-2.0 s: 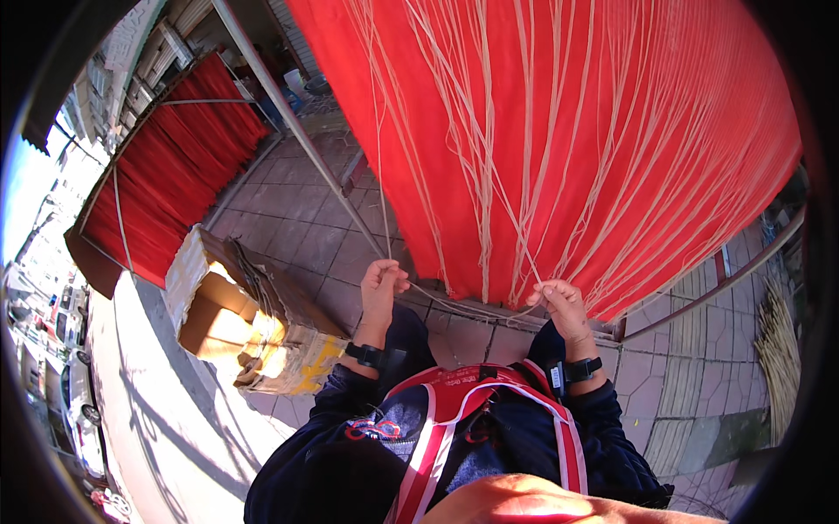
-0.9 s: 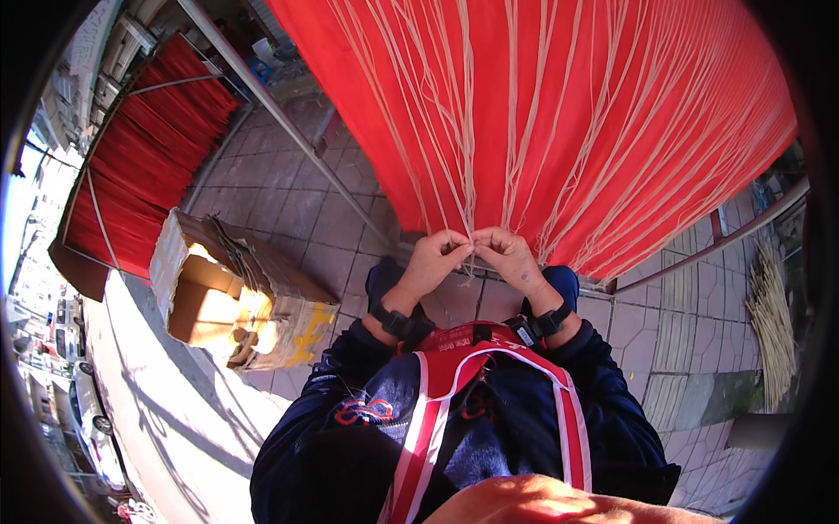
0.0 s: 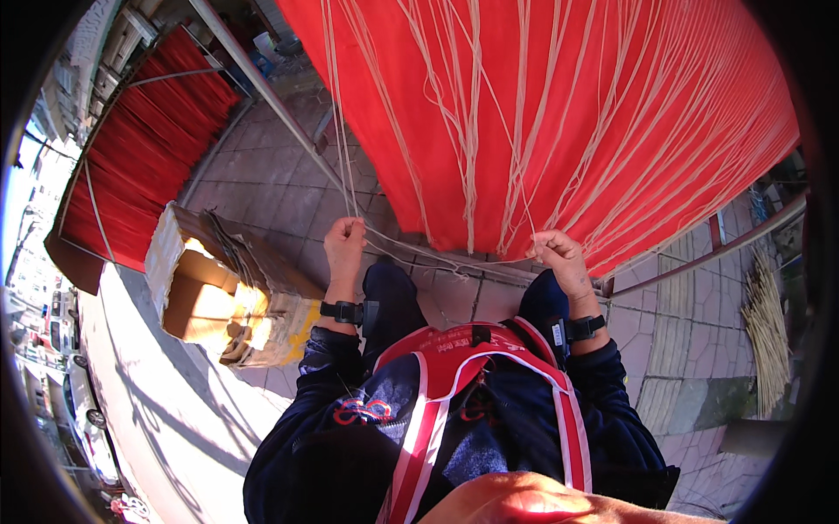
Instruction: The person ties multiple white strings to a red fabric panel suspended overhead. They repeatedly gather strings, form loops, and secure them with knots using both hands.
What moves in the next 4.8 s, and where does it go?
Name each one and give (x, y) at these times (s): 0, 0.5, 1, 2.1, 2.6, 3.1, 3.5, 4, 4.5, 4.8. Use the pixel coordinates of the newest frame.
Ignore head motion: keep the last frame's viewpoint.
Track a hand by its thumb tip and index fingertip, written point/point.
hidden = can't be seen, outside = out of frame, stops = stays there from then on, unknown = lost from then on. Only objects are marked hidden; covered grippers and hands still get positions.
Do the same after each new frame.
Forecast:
bunch of white strings: (469, 216) (463, 177) (463, 177) (443, 202) (451, 254) (462, 196) (464, 190) (513, 177) stops
left hand: (361, 220)/(363, 222) (386, 205)/(378, 194) (444, 146)/(443, 141) (403, 171)/(410, 169) (393, 181)/(399, 180) (439, 189)/(441, 192) (430, 197)/(434, 188) (343, 186)/(347, 181) (390, 197)/(394, 190) (411, 195)/(413, 189)
right hand: (538, 245)/(534, 238) (482, 251)/(474, 238) (483, 182)/(483, 159) (465, 168)/(451, 166) (497, 183)/(489, 176) (448, 195)/(444, 179) (448, 205)/(442, 195) (510, 171)/(507, 172) (506, 183)/(501, 181) (498, 182)/(493, 181)

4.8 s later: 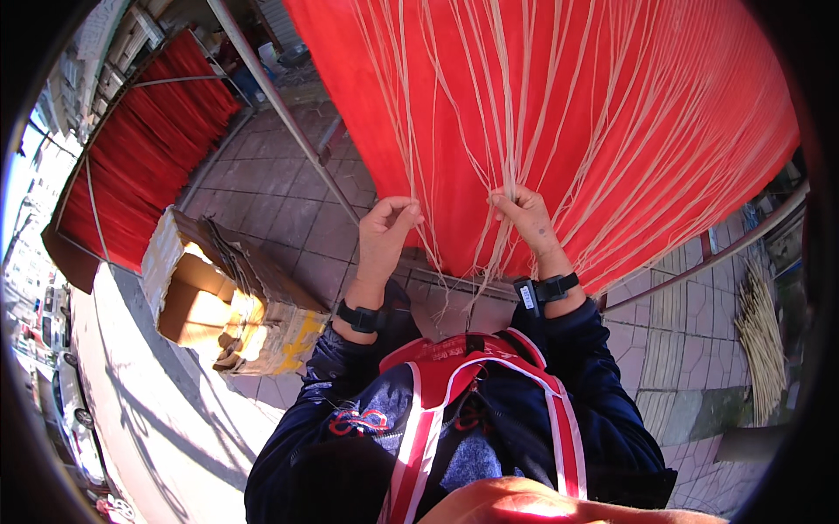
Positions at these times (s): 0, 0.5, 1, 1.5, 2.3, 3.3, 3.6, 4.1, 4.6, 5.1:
bunch of white strings: (505, 194) (420, 199) (427, 188) (430, 158) (419, 129) (435, 157) (412, 154) (469, 126) (478, 89) (476, 29)
left hand: (412, 207)/(414, 201) (412, 206)/(415, 200) (426, 213)/(426, 209) (420, 137)/(425, 135) (405, 135)/(409, 135) (395, 154)/(394, 144) (399, 147)/(396, 136) (452, 67)/(465, 67) (475, 40)/(479, 43) (475, 39)/(481, 43)
right hand: (495, 197)/(491, 196) (501, 188)/(508, 170) (425, 181)/(421, 177) (432, 166)/(425, 169) (429, 123)/(419, 125) (467, 153)/(459, 143) (488, 129)/(496, 110) (477, 134)/(464, 138) (504, 90)/(492, 80) outside

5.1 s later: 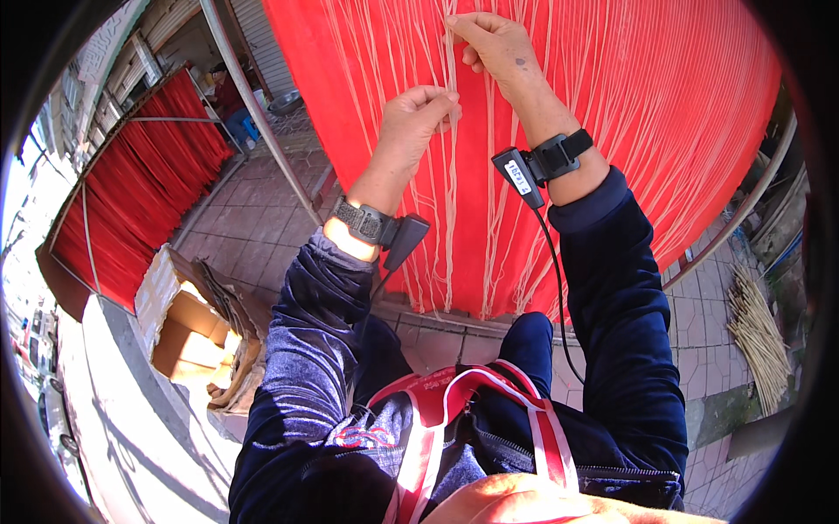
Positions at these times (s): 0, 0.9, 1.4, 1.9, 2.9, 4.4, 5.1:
bunch of white strings: (451, 85) (460, 115) (468, 162) (471, 166) (445, 258) (447, 312) (474, 310)
left hand: (450, 94)/(455, 97) (442, 105)/(448, 108) (421, 107)/(432, 104) (417, 114)/(432, 112) (358, 173)/(372, 170) (352, 237)/(354, 236) (445, 302)/(449, 303)
right hand: (451, 20)/(448, 30) (477, 33)/(457, 35) (517, 57)/(495, 57) (533, 64)/(517, 67) (549, 123)/(536, 119) (562, 233)/(552, 229) (489, 281)/(480, 276)

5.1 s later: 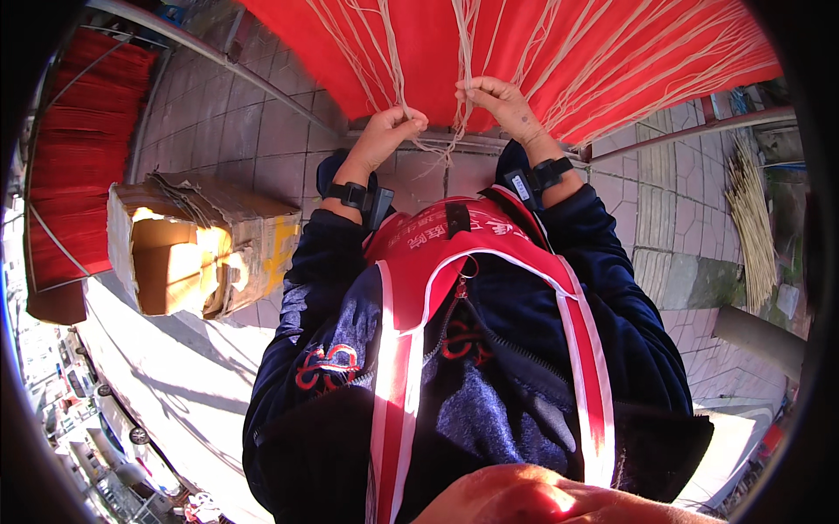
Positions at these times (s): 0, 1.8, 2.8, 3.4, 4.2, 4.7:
bunch of white strings: (456, 128) outside hidden hidden outside outside
right hand: (471, 92)/(459, 87) (463, 46)/(456, 40) unknown

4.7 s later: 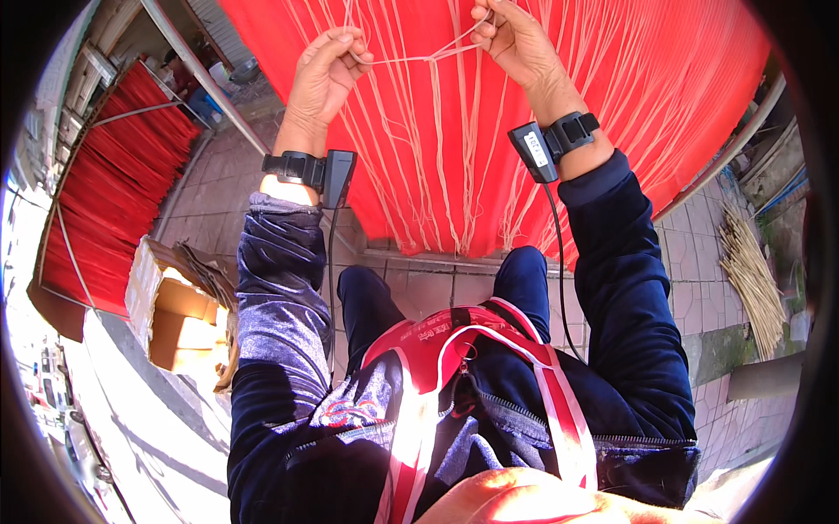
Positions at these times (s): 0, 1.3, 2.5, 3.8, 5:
bunch of white strings: (433, 63) (433, 98) (423, 113) (441, 137) (432, 143)
left hand: (342, 39)/(357, 33) (382, 64)/(395, 58) (376, 68)/(386, 59) (421, 112)/(429, 105) (357, 108)/(366, 101)
right hand: outside/(475, 1) (454, 85)/(444, 86) (435, 92)/(428, 92) (453, 113)/(445, 108) (468, 120)/(456, 118)

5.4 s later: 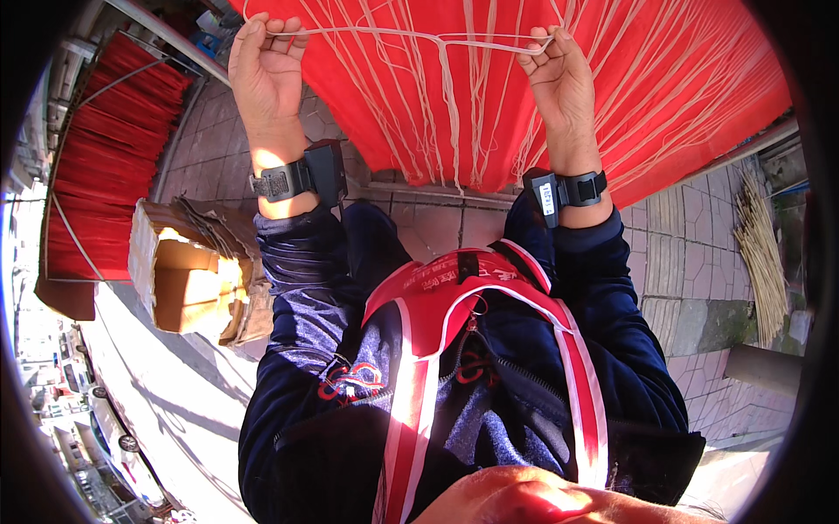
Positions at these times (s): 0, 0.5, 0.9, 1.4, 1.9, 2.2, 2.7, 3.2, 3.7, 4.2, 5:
bunch of white strings: (442, 47) (452, 107) (456, 121) (460, 66) (441, 121) (449, 132) (444, 122) (451, 125) (460, 142) (457, 149) (453, 155)
left hand: (256, 30)/(265, 19) (407, 65)/(414, 54) (411, 69)/(421, 63) (272, 50)/(280, 40) (394, 67)/(407, 62) (389, 69)/(404, 62) (372, 87)/(381, 76) (448, 123)/(449, 121) (454, 140)/(456, 141) (448, 146)/(453, 143) (437, 147)/(438, 138)
right hand: (561, 34)/(547, 29) (491, 63)/(468, 55) (471, 85)/(461, 77) (584, 57)/(574, 45) (445, 86)/(436, 75) (446, 68)/(434, 72) (474, 56)/(465, 58) (462, 70)/(451, 69) (469, 72)/(458, 71) (467, 123)/(462, 102) (493, 114)/(484, 109)

